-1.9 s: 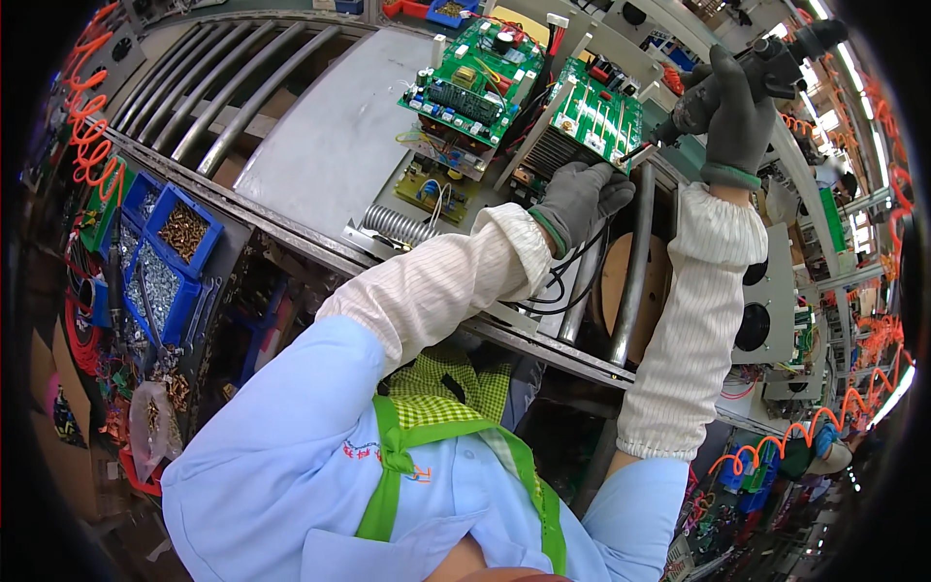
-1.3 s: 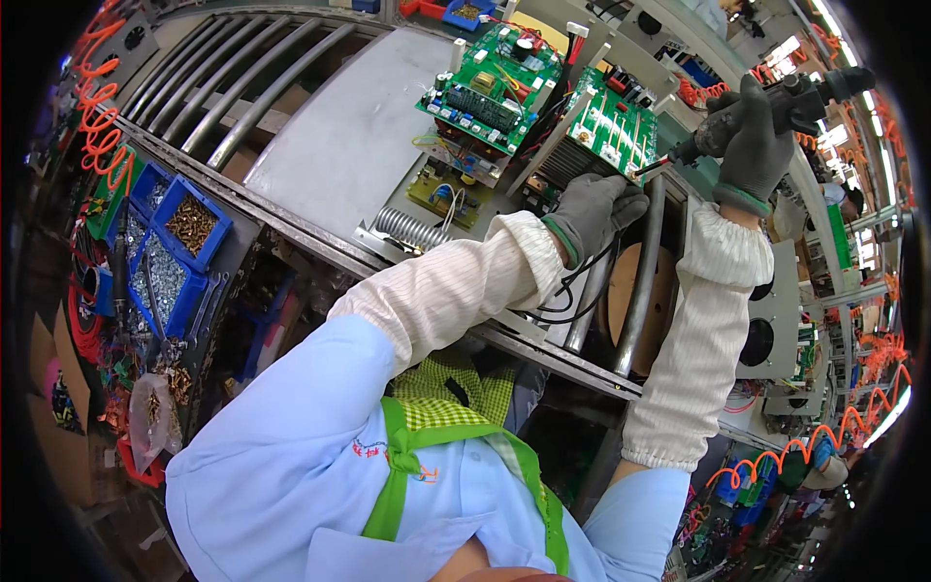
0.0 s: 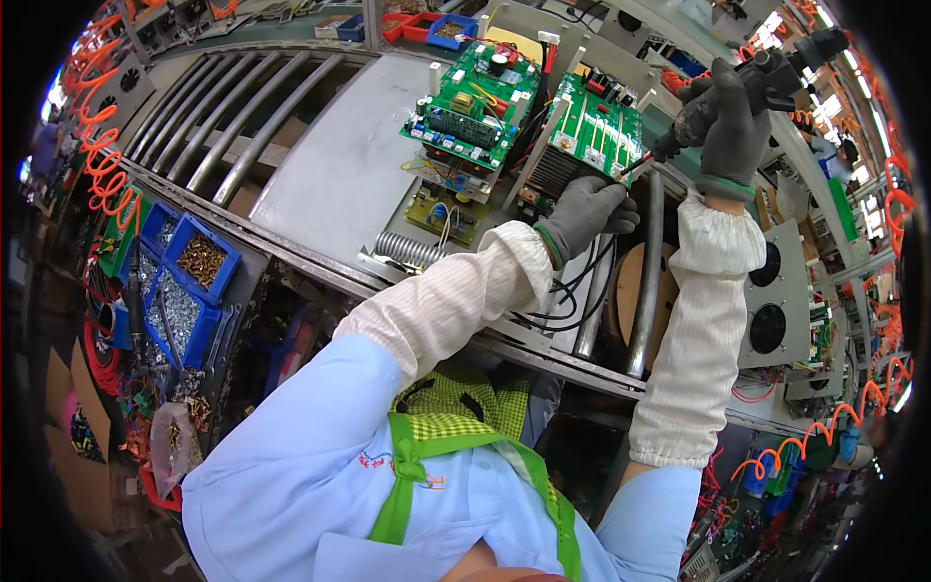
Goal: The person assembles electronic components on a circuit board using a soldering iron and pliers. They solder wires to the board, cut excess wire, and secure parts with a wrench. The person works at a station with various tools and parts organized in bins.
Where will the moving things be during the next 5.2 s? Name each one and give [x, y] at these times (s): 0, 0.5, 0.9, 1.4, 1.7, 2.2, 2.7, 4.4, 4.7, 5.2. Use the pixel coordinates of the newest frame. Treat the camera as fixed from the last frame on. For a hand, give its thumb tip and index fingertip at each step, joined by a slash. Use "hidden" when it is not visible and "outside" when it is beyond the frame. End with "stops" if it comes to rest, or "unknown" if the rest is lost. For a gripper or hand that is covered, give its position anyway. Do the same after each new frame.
black pneumatic screwdriver: [739, 95] [736, 92] [733, 91] [729, 88] [734, 94] [778, 138] [659, 397] [630, 407] [622, 409] [624, 415]
left hand: [621, 185]/[627, 197] [625, 186]/[630, 196] [626, 186]/[632, 195] [629, 190]/[635, 194] [632, 197]/[637, 199] [603, 252]/[610, 210] [392, 236]/[398, 234] [395, 236]/[404, 235] [400, 230]/[405, 231] [378, 209]/[366, 170]
right hand: [720, 70]/[709, 76] [718, 62]/[707, 70] [716, 59]/[708, 76] [712, 58]/[709, 76] [717, 62]/[711, 79] [767, 101]/[760, 93] [646, 390]/[662, 375] [614, 401]/[648, 412] [614, 401]/[649, 408] [649, 524]/[660, 528]

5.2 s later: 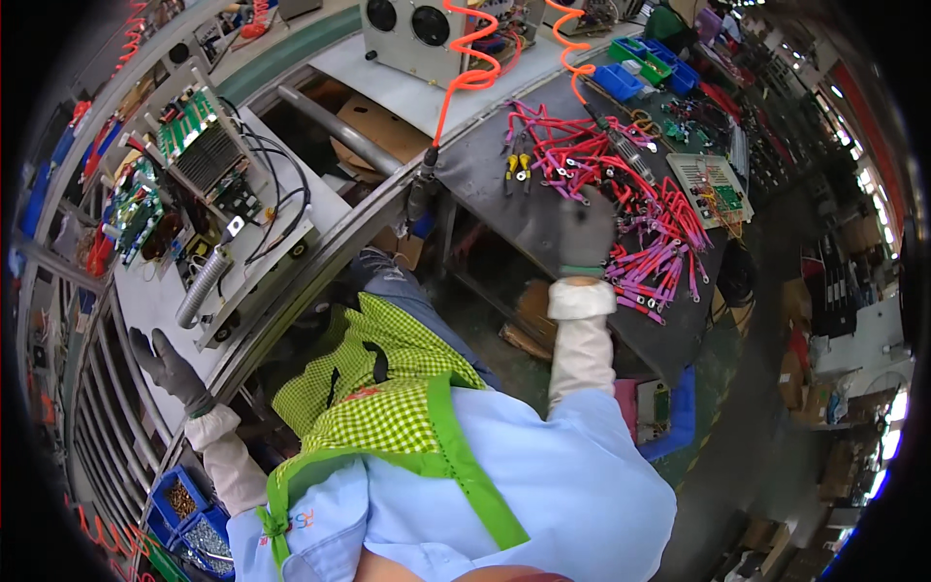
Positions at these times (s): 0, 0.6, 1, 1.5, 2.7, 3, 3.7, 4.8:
short red cable with black-sleeved lugs: hidden hidden hidden hidden [326, 265] [271, 283] hidden hidden
left hand: [154, 334]/[134, 330] [304, 283]/[297, 263] [368, 266]/[367, 248] [537, 248]/[544, 216] [305, 305]/[310, 282] [253, 331]/[249, 298] [193, 373]/[196, 356] [236, 561]/[229, 559]
right hand: [570, 202]/[584, 191] [601, 199]/[603, 202] [674, 156]/[658, 150] [602, 183]/[616, 170] [315, 232]/[310, 229] [260, 248]/[258, 242] [259, 193]/[262, 181] [124, 260]/[110, 265]

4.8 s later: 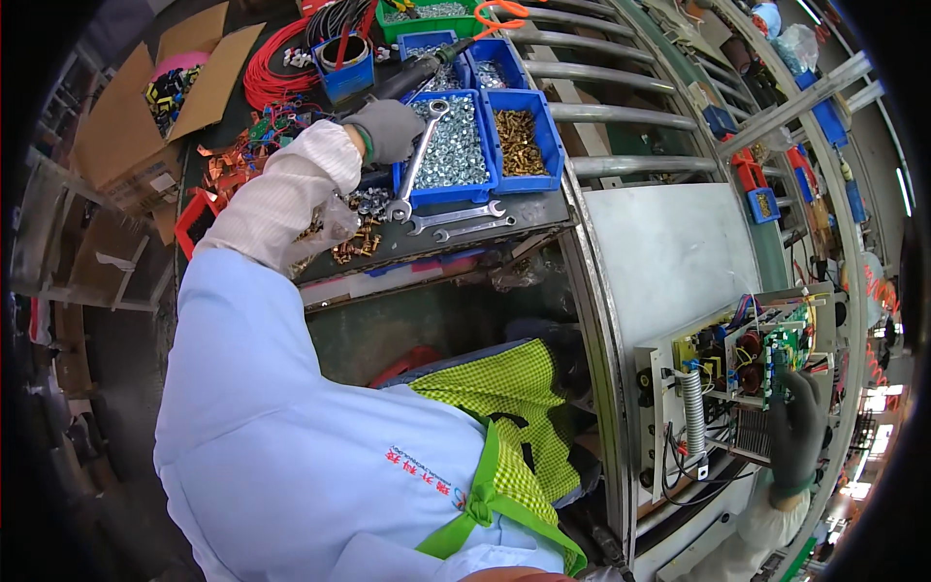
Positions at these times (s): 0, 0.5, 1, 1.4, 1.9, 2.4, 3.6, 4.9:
left hand: [407, 151]/[412, 137] [420, 142]/[423, 136] [395, 88]/[401, 95] [376, 166]/[373, 156] [377, 162]/[377, 156] [383, 127]/[388, 123] [382, 149]/[379, 148] [311, 222]/[307, 205]
right hand: [777, 401]/[787, 373] [558, 214]/[560, 197] [514, 191]/[518, 173] [481, 171]/[479, 150] [456, 155]/[454, 146] [468, 142]/[468, 137] [480, 210]/[481, 197] [516, 353]/[515, 339]

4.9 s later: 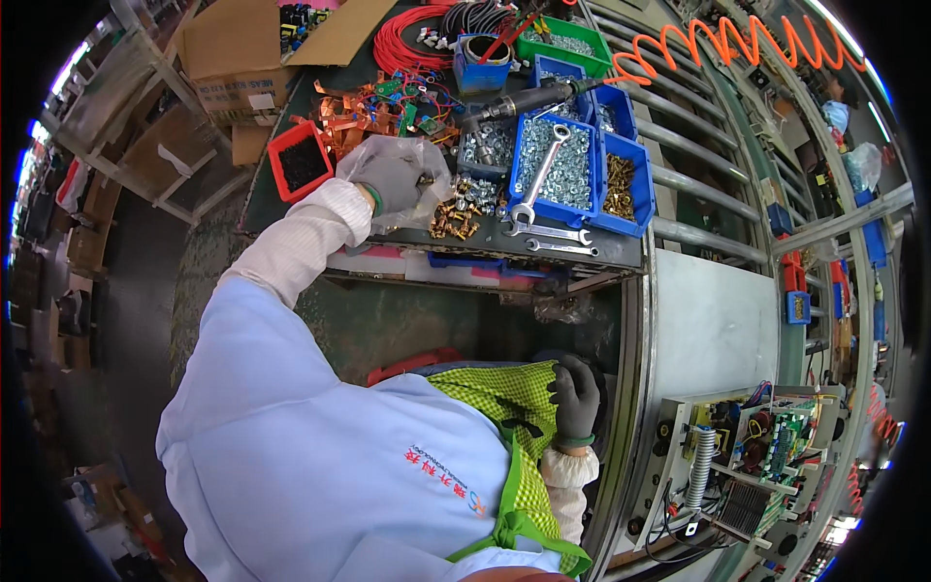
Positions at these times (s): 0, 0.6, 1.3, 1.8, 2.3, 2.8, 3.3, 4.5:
left hand: [410, 190]/[410, 173] [393, 141]/[401, 143] [590, 414]/[604, 398] [674, 443]/[675, 430] [723, 375]/[715, 356] [696, 443]/[697, 439] [704, 477]/[695, 483] [716, 468]/[707, 475]
right hand: [562, 373]/[563, 361] [556, 377]/[557, 364] [611, 390]/[592, 354] [618, 532]/[631, 521] [664, 567]/[666, 553] [684, 540]/[686, 529] [673, 503]/[676, 501] [735, 506]/[737, 498]

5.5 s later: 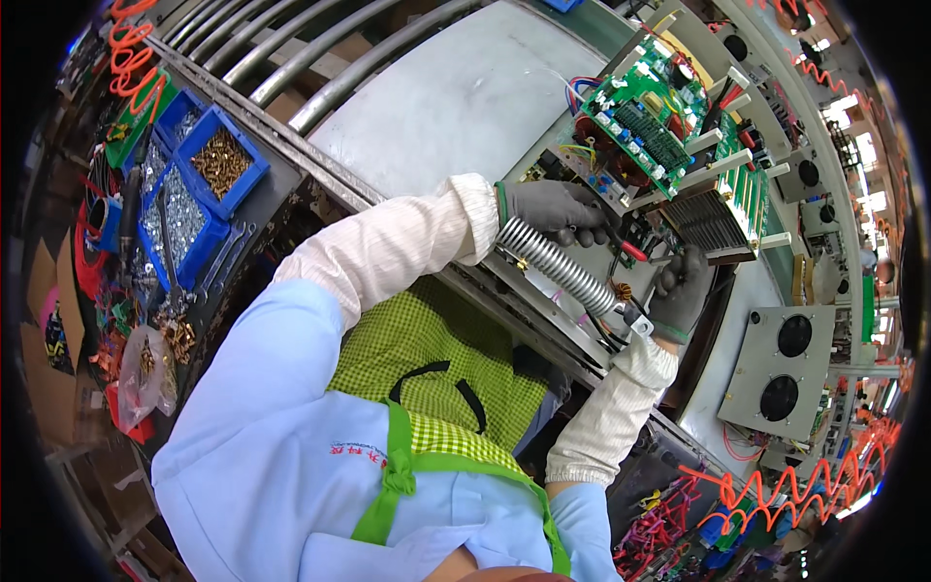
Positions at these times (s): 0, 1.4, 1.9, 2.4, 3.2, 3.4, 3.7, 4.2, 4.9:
left hand: [603, 220]/[608, 232] [605, 225]/[599, 239] [607, 223]/[609, 234] [587, 230]/[588, 223] [588, 230]/[580, 222] [595, 236]/[595, 224] [594, 234]/[601, 221] [576, 218]/[601, 216] [580, 224]/[599, 217]
right hand: [694, 252]/[686, 241] [615, 210]/[617, 181] [617, 235]/[615, 190] [618, 222]/[614, 191] [616, 223]/[613, 190] [617, 224]/[615, 191] [616, 222]/[613, 188] [616, 222]/[614, 188] [611, 210]/[614, 192]

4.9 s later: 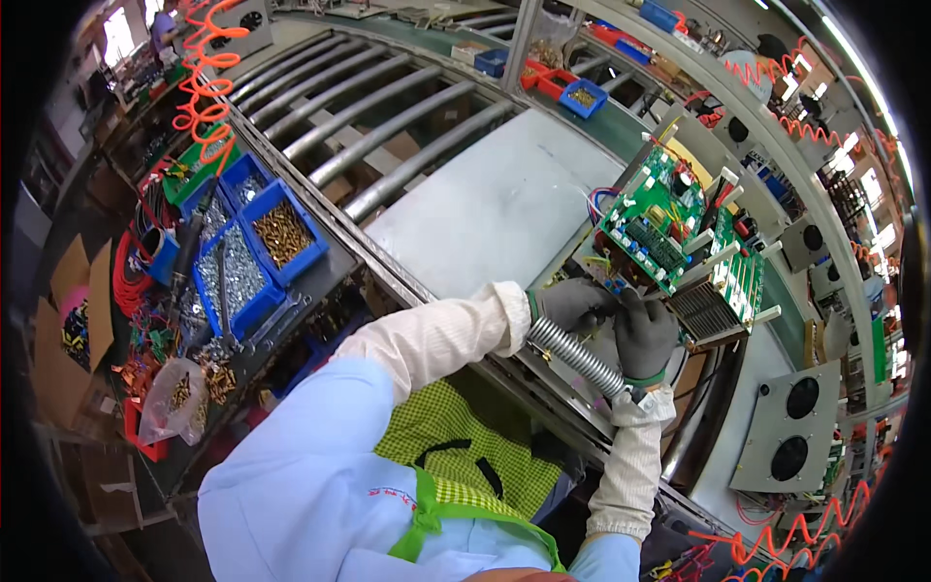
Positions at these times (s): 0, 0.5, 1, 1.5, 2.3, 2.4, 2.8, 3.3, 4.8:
left hand: [599, 321]/[616, 315] [608, 325]/[610, 313] [614, 301]/[614, 309] [601, 319]/[619, 313] [618, 319]/[617, 324] [615, 318]/[617, 319] [605, 313]/[620, 312] [602, 319]/[614, 315] [594, 320]/[620, 317]

